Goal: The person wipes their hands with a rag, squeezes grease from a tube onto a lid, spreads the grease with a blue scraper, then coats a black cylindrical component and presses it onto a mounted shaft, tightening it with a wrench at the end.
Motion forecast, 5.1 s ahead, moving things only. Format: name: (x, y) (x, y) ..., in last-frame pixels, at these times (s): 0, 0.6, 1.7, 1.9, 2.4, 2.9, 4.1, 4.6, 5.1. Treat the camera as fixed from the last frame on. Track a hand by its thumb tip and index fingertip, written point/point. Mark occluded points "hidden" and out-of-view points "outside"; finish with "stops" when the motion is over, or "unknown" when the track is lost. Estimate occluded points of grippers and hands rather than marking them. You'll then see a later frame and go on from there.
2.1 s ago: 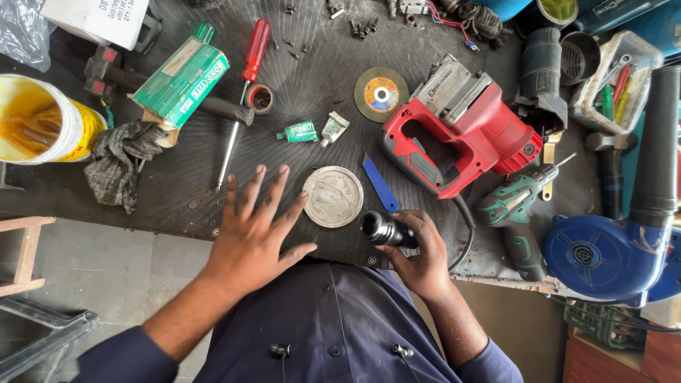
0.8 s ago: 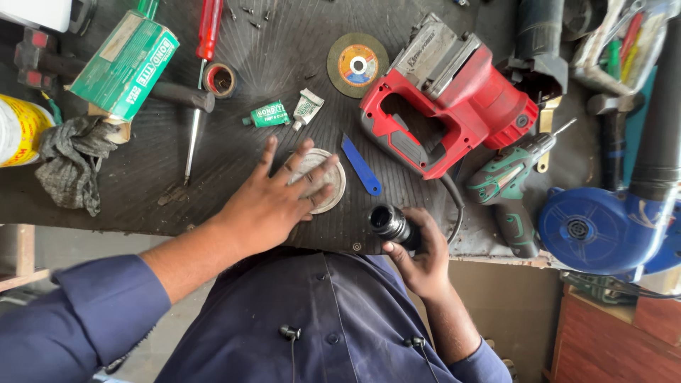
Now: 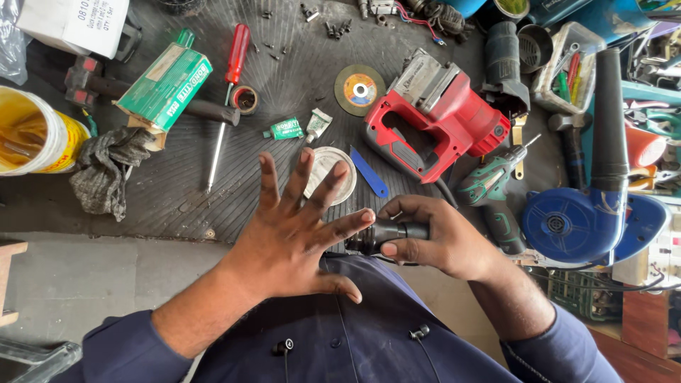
black cylindrical metal component: (385, 236) (384, 231) (385, 238) (384, 236) (385, 237) (371, 225) (360, 202) (350, 200) (349, 206)
dirty grey rag: (109, 170) (109, 170) (109, 170) (109, 170) (109, 170) (109, 170) (109, 170) (116, 153) (109, 154)
left hand: (356, 301)/(373, 213) (324, 298)/(360, 237) (338, 298)/(359, 204) (355, 295)/(359, 201) (356, 303)/(367, 217) (324, 274)/(349, 195) (337, 263)/(325, 195) (117, 195)/(106, 151) (98, 151)/(75, 166)
right hand: (385, 253)/(378, 227) (387, 244)/(378, 230) (397, 215)/(373, 254) (401, 213)/(368, 248) (407, 219)/(367, 245) (379, 239)/(365, 201) (356, 221)/(369, 192) (349, 216)/(354, 188) (351, 221)/(356, 192)

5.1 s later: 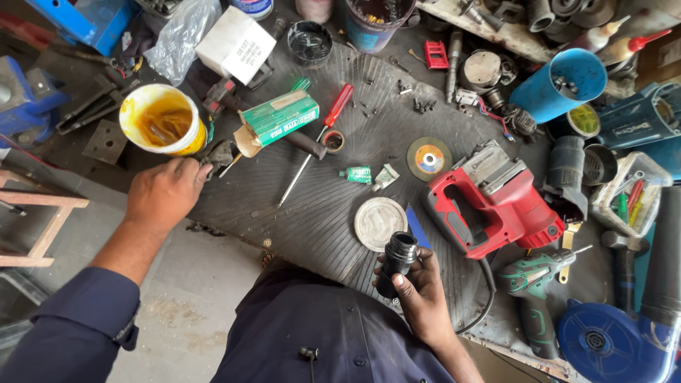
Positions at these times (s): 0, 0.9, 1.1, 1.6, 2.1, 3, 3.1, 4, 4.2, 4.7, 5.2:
black cylindrical metal component: (396, 263) (393, 263) (396, 262) (389, 259) (390, 253) (354, 268) (326, 269) (90, 241) outside outside outside
dirty grey rag: (216, 160) (237, 212) (257, 204) (265, 227) (281, 198) (277, 179) (263, 183) (233, 196) stops
left hand: (218, 158)/(197, 164) (228, 224)/(235, 213) (261, 212)/(251, 200) (258, 232)/(268, 209) (266, 202)/(280, 187) (258, 202)/(264, 178) (251, 199)/(249, 192) outside outside outside outside
right hand: (395, 277)/(404, 252) (396, 277)/(399, 249) (398, 275)/(400, 247) (393, 272)/(396, 247) (394, 264)/(398, 242) (357, 283)/(361, 253) (332, 283)/(334, 256) (76, 273)/(107, 226) outside outside outside

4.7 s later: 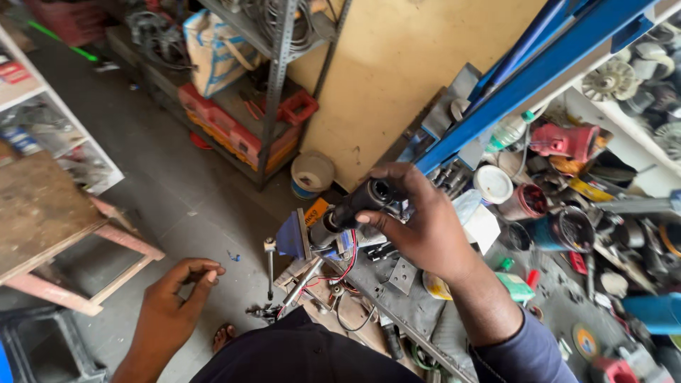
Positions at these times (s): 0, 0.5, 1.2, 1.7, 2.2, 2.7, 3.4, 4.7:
black cylindrical metal component: (360, 204) (333, 198) hidden hidden (363, 225) (361, 230) (374, 228) hidden
left hand: (214, 275)/(217, 268) (216, 213)/(221, 206) (355, 223)/(351, 167) (346, 221)/(350, 214) (356, 242)/(345, 214) (324, 237)/(350, 217) (342, 217)/(384, 218) (361, 231)/(353, 207)
right hand: (363, 222)/(381, 176) (332, 218)/(350, 179) (343, 231)/(370, 187) (385, 288)/(398, 265) (373, 294)/(381, 272) (374, 300)/(380, 278) (373, 301)/(377, 279) (370, 296)/(372, 283)

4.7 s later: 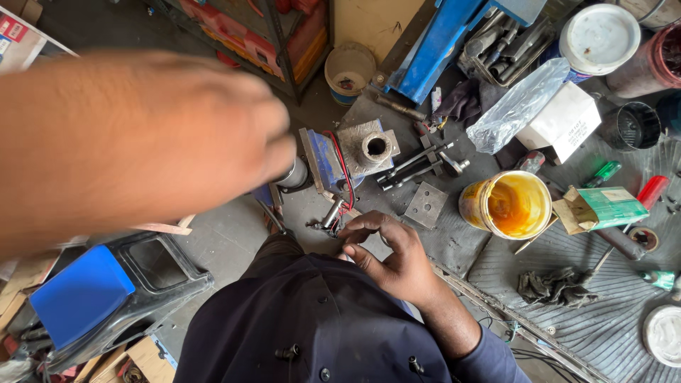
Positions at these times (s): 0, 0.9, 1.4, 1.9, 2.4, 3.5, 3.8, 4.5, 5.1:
black cylindrical metal component: hidden (269, 159) (272, 167) (267, 152) (273, 157) (278, 164) (279, 166) (215, 140) (175, 130)
left hand: (263, 184)/(255, 141) (204, 177)/(217, 146) (221, 174)/(246, 132) (255, 190)/(247, 148) (245, 191)/(234, 147) (212, 196)/(271, 167) (233, 177)/(237, 141) (30, 114)/outside (26, 144)/(30, 130)
right hand: (346, 250)/(349, 233) (347, 253)/(349, 234) (345, 251)/(348, 234) (353, 241)/(355, 228) (333, 241)/(334, 213) (333, 249)/(329, 225) (330, 250)/(328, 227) (177, 203)/(141, 147) (139, 132)/(213, 98)

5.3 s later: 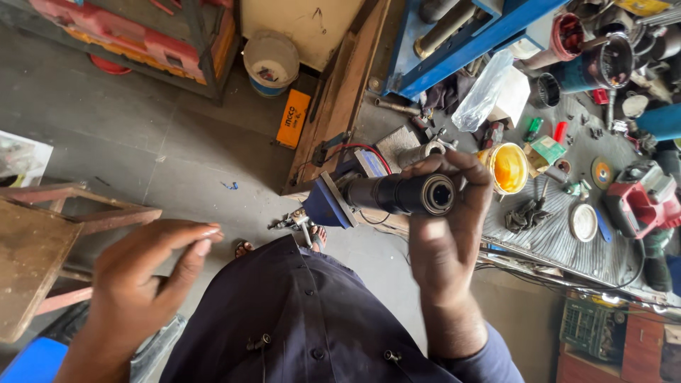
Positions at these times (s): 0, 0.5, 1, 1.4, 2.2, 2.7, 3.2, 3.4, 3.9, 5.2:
black cylindrical metal component: (417, 195) (420, 195) (426, 195) (428, 186) (450, 186) (441, 186) (460, 190) (446, 187) (441, 187) (426, 187)
left hand: (205, 241)/(208, 226) (274, 232)/(274, 201) (423, 227)/(412, 162) (394, 228)/(375, 201) (471, 209)/(441, 182) (465, 201)/(437, 177) (454, 209)/(470, 135) (451, 205)/(437, 151) (443, 211)/(431, 129) (432, 203)/(431, 106)
right hand: (420, 221)/(451, 155) (377, 213)/(420, 168) (410, 222)/(429, 152) (422, 218)/(427, 151) (446, 195)/(430, 145) (424, 207)/(465, 153) (458, 224)/(485, 193) (448, 216)/(468, 194) (438, 190)/(453, 168) (435, 193)/(444, 177)

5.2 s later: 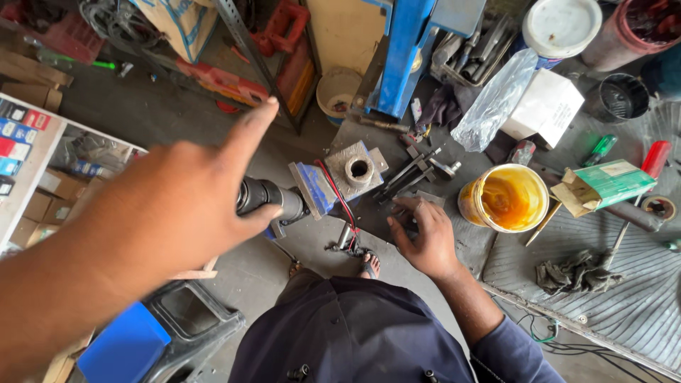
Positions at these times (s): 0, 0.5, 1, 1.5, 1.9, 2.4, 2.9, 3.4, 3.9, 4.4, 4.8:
black cylindrical metal component: (251, 197) (239, 197) (226, 198) (215, 198) (215, 202) (208, 203) (221, 200) (232, 199) (218, 204) (227, 201) (233, 202)
left hand: (263, 217)/(261, 107) (226, 224)/(303, 253) (174, 237)/(90, 190) (172, 222)/(121, 145) (147, 223)/(101, 154) (106, 210)/(47, 146) (128, 211)/(78, 150) (148, 204)/(104, 147) (166, 195)/(123, 152) (171, 207)/(134, 164) (162, 199)/(122, 156)
right hand: (392, 221)/(398, 203) (285, 223)/(267, 161) (236, 231)/(202, 171) (222, 234)/(224, 170) (209, 234)/(208, 174) (209, 239)/(191, 186) (196, 228)/(227, 184) (209, 227)/(236, 173) (235, 232)/(192, 175) (221, 239)/(235, 176) (234, 236)/(219, 177)

